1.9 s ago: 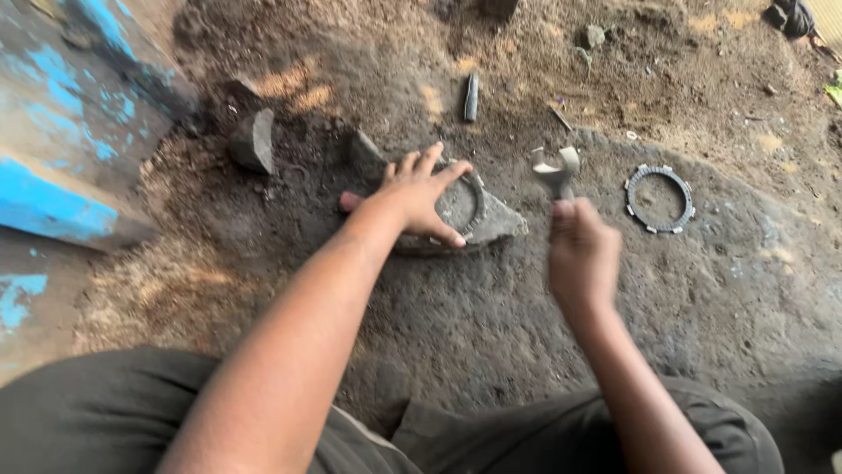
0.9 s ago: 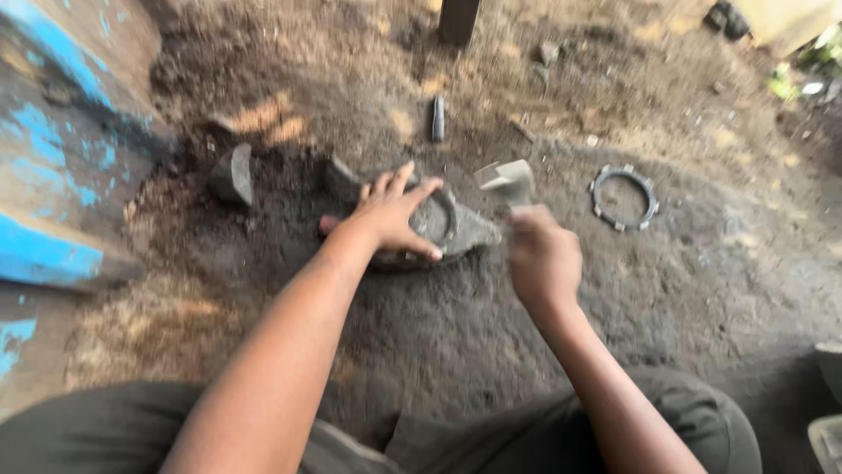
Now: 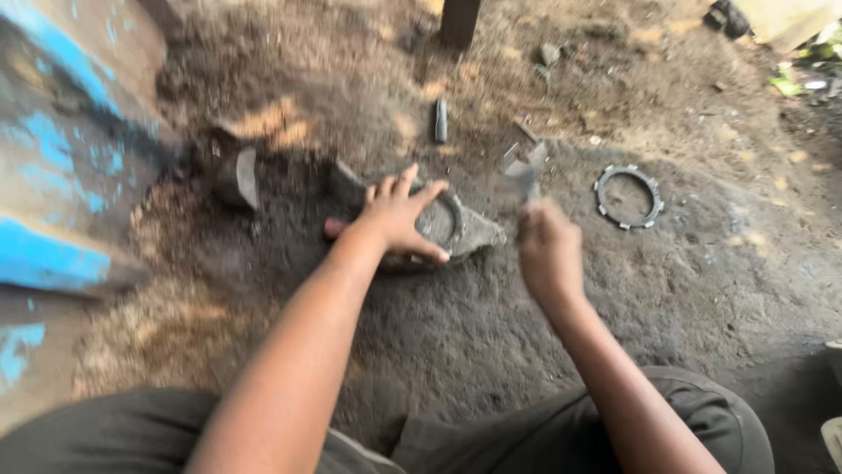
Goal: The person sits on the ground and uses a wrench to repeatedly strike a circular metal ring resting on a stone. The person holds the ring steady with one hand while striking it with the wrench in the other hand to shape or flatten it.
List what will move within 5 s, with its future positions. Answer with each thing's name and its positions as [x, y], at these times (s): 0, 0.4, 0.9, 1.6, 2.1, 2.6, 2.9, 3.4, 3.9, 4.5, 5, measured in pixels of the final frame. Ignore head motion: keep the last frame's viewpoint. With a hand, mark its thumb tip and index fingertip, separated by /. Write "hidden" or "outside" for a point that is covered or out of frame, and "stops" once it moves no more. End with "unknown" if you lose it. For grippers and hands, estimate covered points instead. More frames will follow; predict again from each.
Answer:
silver open-ended wrench: [530, 187] [515, 198] [495, 227] [514, 204] [501, 226] [523, 195] [529, 191] [475, 243] [537, 177] [531, 179] [478, 251]
right hand: [518, 217]/[517, 235] [513, 221]/[513, 245] [505, 236]/[511, 256] [510, 226]/[508, 249] [499, 234]/[517, 251] [504, 226]/[515, 247] [508, 227]/[506, 237] [489, 241]/[494, 253] [520, 210]/[515, 225] [512, 221]/[509, 228] [488, 251]/[502, 267]

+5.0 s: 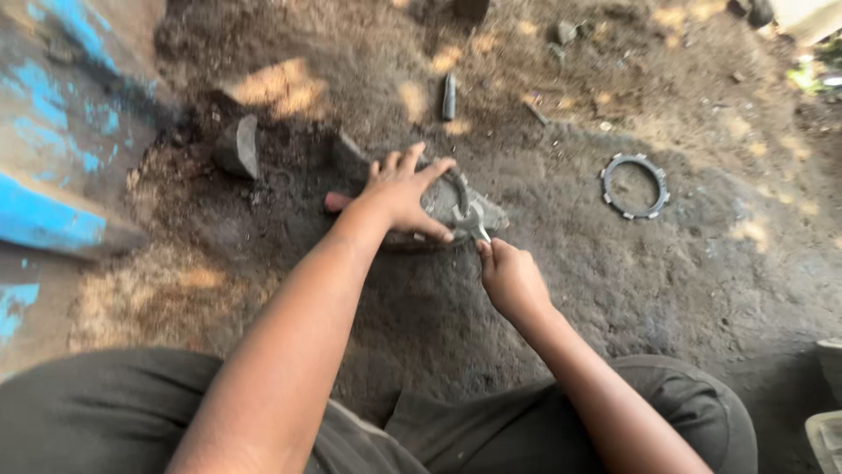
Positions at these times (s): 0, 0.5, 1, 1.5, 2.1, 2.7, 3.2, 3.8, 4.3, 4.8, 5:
silver open-ended wrench: [479, 233] [536, 170] [478, 223] [514, 188] [552, 169] [499, 200] [530, 184] [499, 202] [529, 170] [482, 221] [535, 172]
right hand: [489, 234]/[502, 251] [515, 209]/[513, 217] [494, 228]/[498, 242] [502, 217]/[511, 235] [525, 204]/[517, 217] [508, 221]/[515, 233] [524, 197]/[523, 207] [507, 217]/[508, 219] [519, 186]/[522, 206] [490, 219]/[498, 232] [526, 190]/[525, 208]

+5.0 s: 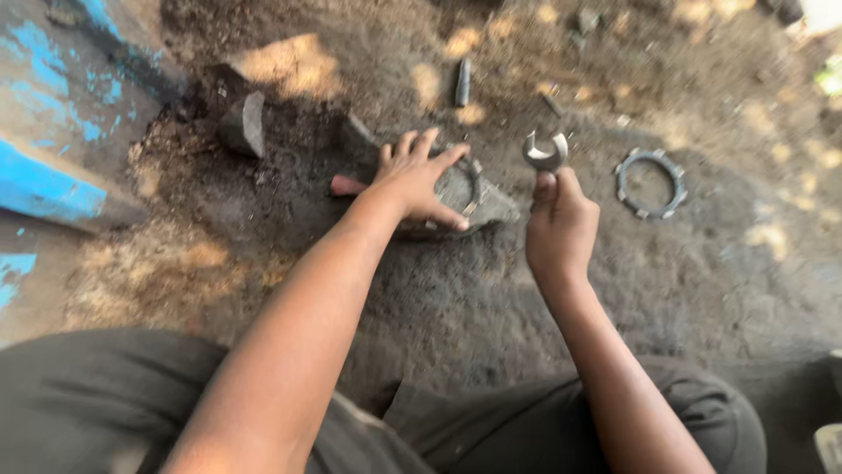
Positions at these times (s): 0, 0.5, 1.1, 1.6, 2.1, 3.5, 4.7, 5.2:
silver open-ended wrench: [547, 165] [489, 210] [496, 200] [510, 182] [497, 207] [489, 209] [480, 215] [540, 175]
right hand: [537, 183]/[535, 202] [502, 207]/[504, 217] [515, 195]/[513, 202] [500, 194]/[511, 210] [513, 202]/[515, 219] [495, 200]/[502, 215] [491, 210]/[495, 224] [524, 193]/[516, 209]

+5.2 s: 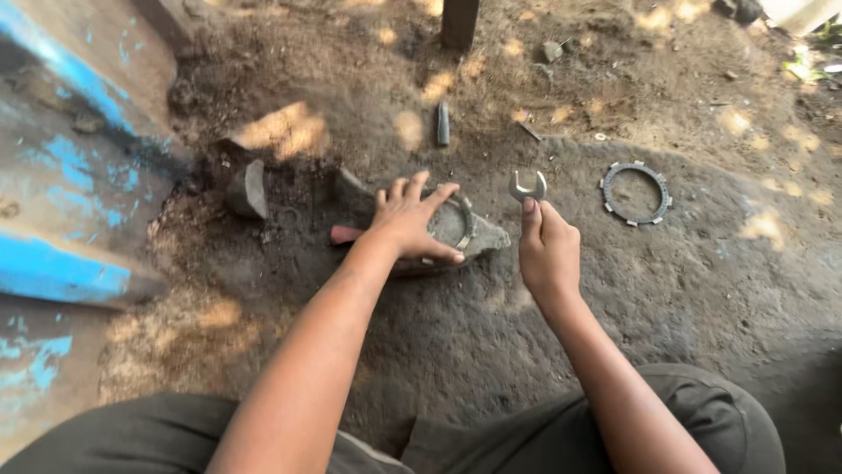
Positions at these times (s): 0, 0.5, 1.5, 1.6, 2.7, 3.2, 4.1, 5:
silver open-ended wrench: [530, 198] [481, 240] [489, 231] [491, 231] [538, 187] [495, 222] [494, 220] [482, 245]
right hand: [517, 216]/[512, 232] [486, 241]/[492, 252] [491, 242]/[503, 248] [491, 240]/[506, 246] [513, 222]/[507, 218] [511, 222]/[512, 233] [496, 233]/[507, 245] [480, 249]/[491, 262]

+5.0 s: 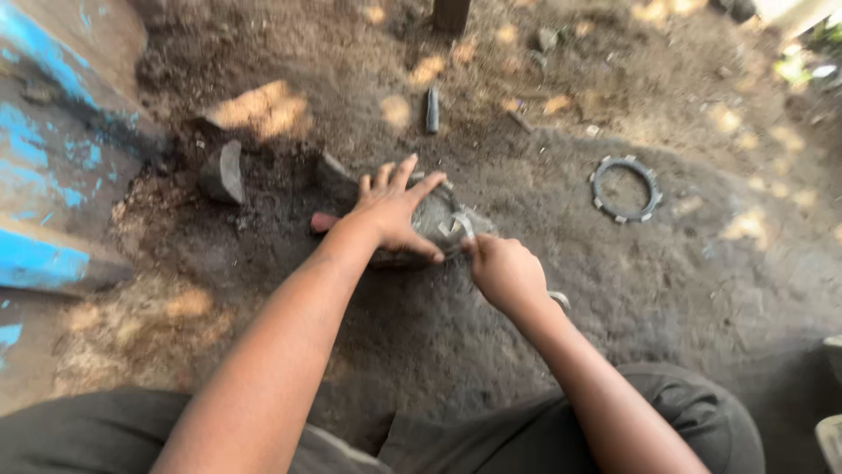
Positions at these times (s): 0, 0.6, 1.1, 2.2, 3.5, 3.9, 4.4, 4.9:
silver open-ended wrench: [468, 237] [477, 229] [506, 178] [500, 196] [523, 177] [473, 231] [525, 191] [464, 240]
right hand: [467, 241]/[477, 255] [480, 229]/[497, 237] [495, 203]/[503, 214] [479, 223]/[491, 237] [502, 209]/[495, 210] [489, 221]/[498, 237] [503, 214]/[503, 227] [474, 240]/[488, 251]

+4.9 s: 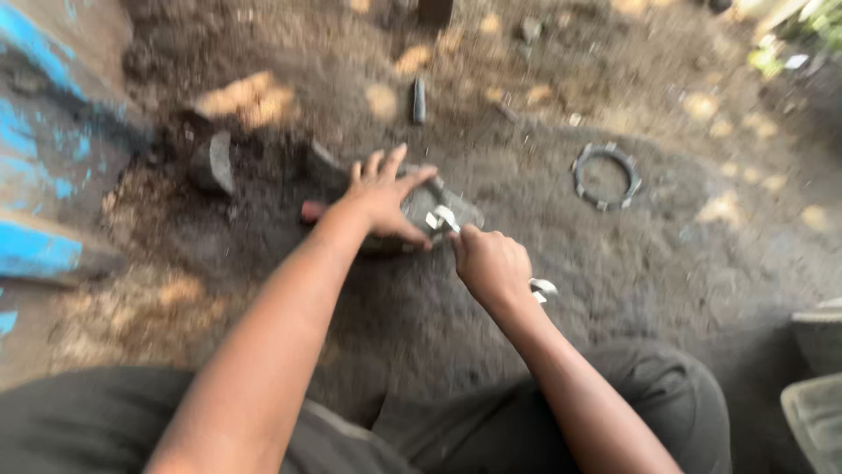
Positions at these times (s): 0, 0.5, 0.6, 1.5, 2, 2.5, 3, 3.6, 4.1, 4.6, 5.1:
silver open-ended wrench: [453, 229] [496, 185] [475, 204] [468, 211] [480, 209] [461, 221] [488, 190] [513, 183] [483, 185] [464, 219] [468, 183]
left hand: [423, 251]/[434, 170] [429, 251]/[438, 169] [428, 251]/[438, 170] [426, 256]/[445, 171] [431, 251]/[438, 161] [425, 247]/[437, 164] [429, 247]/[437, 162] [424, 247]/[432, 150] [419, 243]/[419, 159] [424, 249]/[420, 156] [426, 250]/[426, 159]
right hand: [462, 228]/[476, 239] [483, 205]/[489, 223] [470, 215]/[478, 232] [474, 225]/[487, 228] [472, 228]/[486, 240] [465, 225]/[478, 240] [469, 219]/[478, 232] [512, 193]/[515, 203] [491, 198]/[486, 213] [470, 231]/[482, 247] [470, 202]/[480, 218]

